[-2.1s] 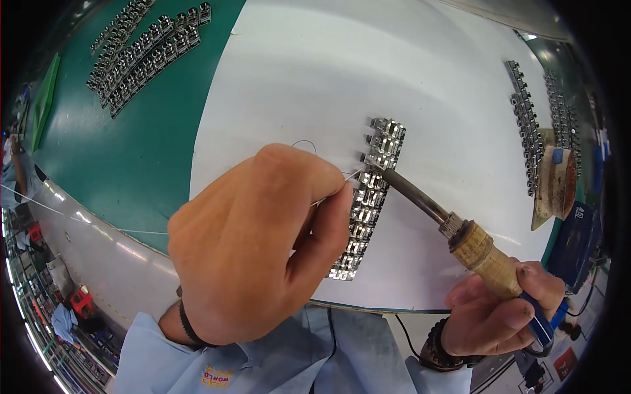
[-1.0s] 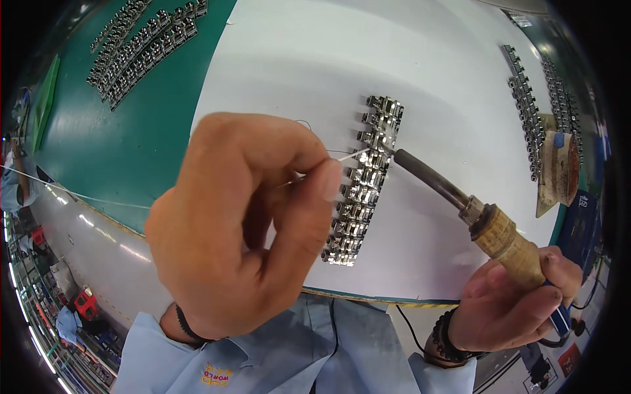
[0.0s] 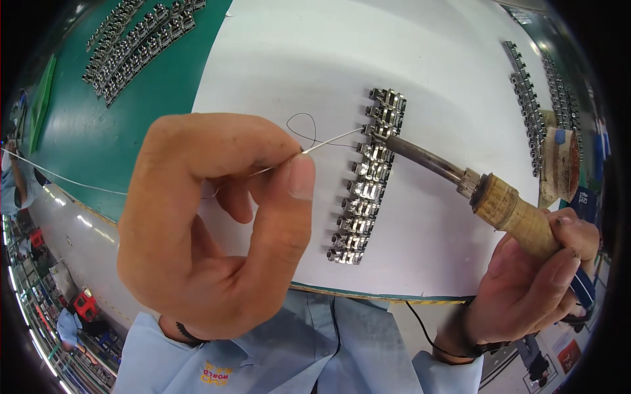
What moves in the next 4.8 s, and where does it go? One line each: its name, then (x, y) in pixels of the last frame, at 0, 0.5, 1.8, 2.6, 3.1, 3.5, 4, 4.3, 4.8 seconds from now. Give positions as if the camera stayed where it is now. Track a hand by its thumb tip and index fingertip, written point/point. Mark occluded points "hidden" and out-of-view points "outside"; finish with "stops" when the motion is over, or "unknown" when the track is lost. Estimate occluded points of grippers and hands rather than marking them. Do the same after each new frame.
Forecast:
soldering iron with wooden handle: (471, 184) (499, 219) (443, 227) (476, 233) (462, 215) (460, 211) (496, 172) (468, 181) (504, 247)
long silver solder wire: (305, 153) (317, 162) (332, 178) (342, 177) (343, 177) (348, 167) (136, 251) (170, 257) (275, 229)
left hand: (277, 180)/(272, 153) (283, 177)/(284, 157) (299, 187)/(308, 186) (308, 185)/(321, 181) (305, 186)/(321, 178) (306, 179)/(320, 169) (350, 293)/(356, 289) (387, 326)/(386, 320) (262, 235)/(248, 237)
right hand: (557, 261)/(579, 215) (554, 308)/(557, 245) (491, 361)/(537, 281) (523, 326)/(555, 282) (553, 299)/(538, 251) (550, 281)/(538, 247) (484, 282)/(489, 244) (440, 304)/(459, 282) (512, 378)/(541, 323)

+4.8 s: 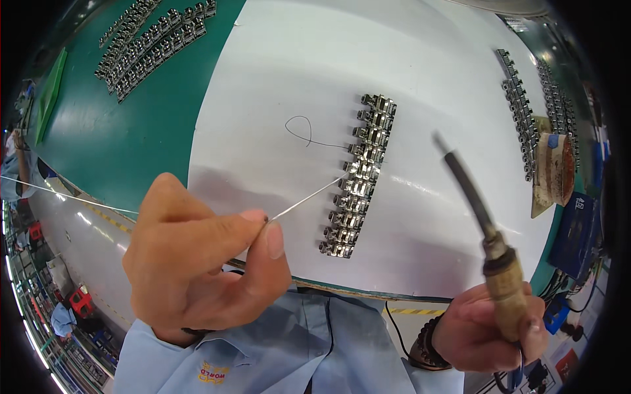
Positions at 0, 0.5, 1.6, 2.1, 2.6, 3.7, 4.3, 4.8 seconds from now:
soldering iron with wooden handle: (495, 246) (430, 250) (456, 247) (442, 229) (451, 231) (428, 249) (441, 246) (439, 238)
long silver solder wire: (273, 219) (288, 233) (298, 223) (303, 218) (308, 213) (318, 206) (318, 210) (329, 202)
left hand: (261, 225)/(248, 224) (268, 231)/(261, 235) (275, 223)/(275, 222) unknown
right hand: (507, 378)/(534, 320) (464, 370)/(496, 306) (516, 342)/(521, 287) (532, 315)/(518, 273) (533, 317)/(527, 277) (491, 354)/(498, 302) (519, 323)/(516, 285) (526, 314)/(519, 276)

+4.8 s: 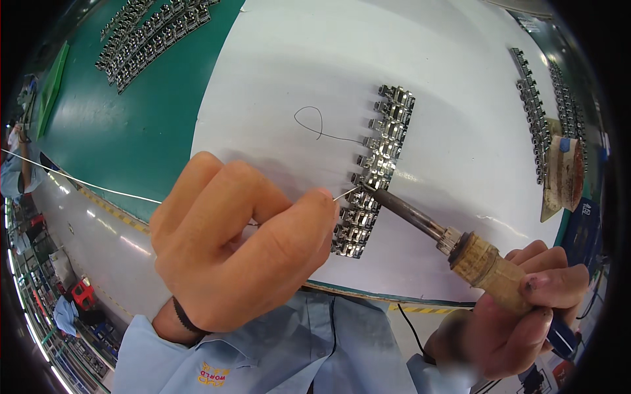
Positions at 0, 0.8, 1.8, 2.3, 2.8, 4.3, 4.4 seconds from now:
soldering iron with wooden handle: (451, 241) (459, 273) (429, 262) (442, 270) (447, 264) (509, 192) (498, 188)
long silver solder wire: (335, 199) (297, 212) (325, 218) (326, 216) (338, 217) (170, 215) (188, 219)
left hand: (291, 203)/(318, 197) (270, 221)/(265, 215) (290, 213)/(300, 216) (289, 211)/(300, 216) (294, 215)/(309, 218) (344, 269)/(347, 259) (349, 281)/(349, 270)
right hand: (535, 325)/(529, 284) (514, 350)/(515, 315) (480, 365)/(495, 313) (496, 363)/(503, 317) (514, 345)/(515, 307) (440, 340)/(470, 297) (428, 333)/(460, 296)

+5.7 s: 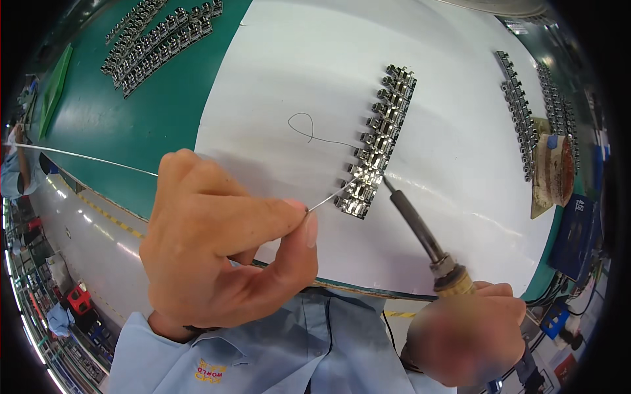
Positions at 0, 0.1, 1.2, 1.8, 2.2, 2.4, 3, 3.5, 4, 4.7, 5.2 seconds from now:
soldering iron with wooden handle: (443, 267) (432, 265) (416, 247) (439, 247) (433, 239) (433, 235) (440, 266) (415, 255) (415, 257) (419, 252) (415, 247)
long silver solder wire: (311, 210) (311, 209) (313, 203) (308, 207) (314, 208) (321, 204) (314, 206) (317, 202) (320, 200) (319, 197) (319, 190)
left hand: (283, 214)/(288, 216) (283, 211)/(287, 213) (279, 205)/(288, 202) (278, 206)/(285, 207) (276, 207)/(293, 205) (280, 203)/(298, 202) (276, 206)/(287, 206) (278, 201)/(292, 203) (274, 200)/(296, 200) (274, 200)/(290, 202) (293, 196)/(295, 193)
right hand: (461, 371)/(487, 325) (451, 367)/(481, 321) (443, 356)/(472, 293) (489, 351)/(507, 285) (496, 330)/(501, 275) (502, 323)/(503, 270) (487, 359)/(500, 310) (460, 359)/(481, 302) (458, 366)/(483, 308) (484, 347)/(492, 288) (492, 347)/(494, 280)

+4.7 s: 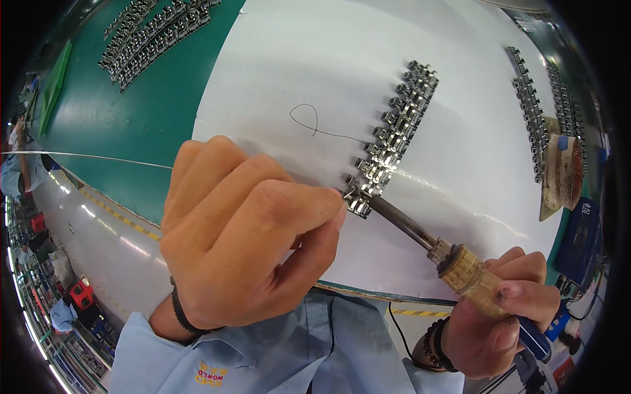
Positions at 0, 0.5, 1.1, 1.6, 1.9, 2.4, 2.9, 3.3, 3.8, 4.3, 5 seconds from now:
soldering iron with wooden handle: (441, 252) (439, 247) (476, 259) (484, 240) (555, 203) (487, 248) (502, 246) (440, 292) (426, 277) (421, 272) (427, 277)
long silver solder wire: (344, 196) (344, 189) (301, 199) (344, 193) (393, 303) (274, 253) (321, 235) (320, 261) (320, 251) (326, 245) (321, 245)
strip of metal connectors: (396, 139) (396, 139) (405, 143) (419, 148) (420, 157) (420, 157) (420, 157) (412, 145) stops
left hand: (296, 197)/(317, 200) (316, 194)/(321, 192) (279, 218)/(277, 184) (318, 202)/(311, 195) (370, 297)/(372, 294) (387, 335)/(388, 333) (307, 245)/(294, 250) (320, 259)/(299, 273) (306, 245)/(301, 262) (309, 241)/(306, 255) (302, 242)/(302, 258)
right hand: (501, 344)/(508, 288) (510, 344)/(512, 281) (519, 351)/(533, 294) (525, 333)/(540, 270) (476, 335)/(493, 290) (397, 325)/(411, 336) (487, 364)/(519, 320) (441, 340)/(437, 350) (430, 369)/(454, 339) (425, 373)/(454, 337) (442, 378)/(469, 336)

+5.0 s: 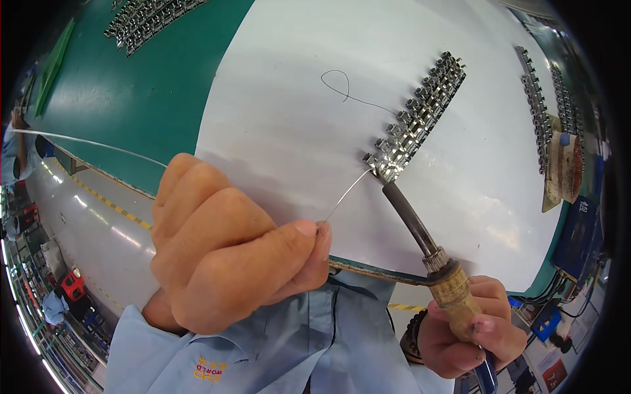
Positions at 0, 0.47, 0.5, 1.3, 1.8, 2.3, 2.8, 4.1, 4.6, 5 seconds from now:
soldering iron with wooden handle: (437, 261) (432, 255) (432, 255) (561, 207) (562, 212) (551, 214) (542, 259) (519, 244) (515, 254) (511, 250)
long silver solder wire: (325, 221) (325, 219) (325, 219) (295, 110) (309, 152) (286, 221) (355, 201) (391, 208) (354, 210) (379, 212)
strip of metal connectors: (418, 116) (418, 116) (418, 116) (418, 116) (418, 112) (444, 129) (465, 123) (477, 117) (466, 116) (462, 124)
left hand: (302, 219)/(306, 231) (305, 215)/(306, 228) (306, 215)/(307, 227) (289, 150)/(276, 110) (340, 188)/(343, 123) (379, 184)/(367, 60) (409, 199)/(463, 99) (426, 210)/(481, 109) (400, 203)/(441, 107) (404, 218)/(439, 130)
right hand: (455, 371)/(483, 324) (451, 368)/(482, 317) (451, 368)/(482, 317) (519, 346)/(548, 287) (516, 348)/(550, 285) (514, 335)/(526, 283) (538, 342)/(558, 288) (553, 310)/(557, 260) (549, 308)/(544, 279) (548, 319)/(542, 280)

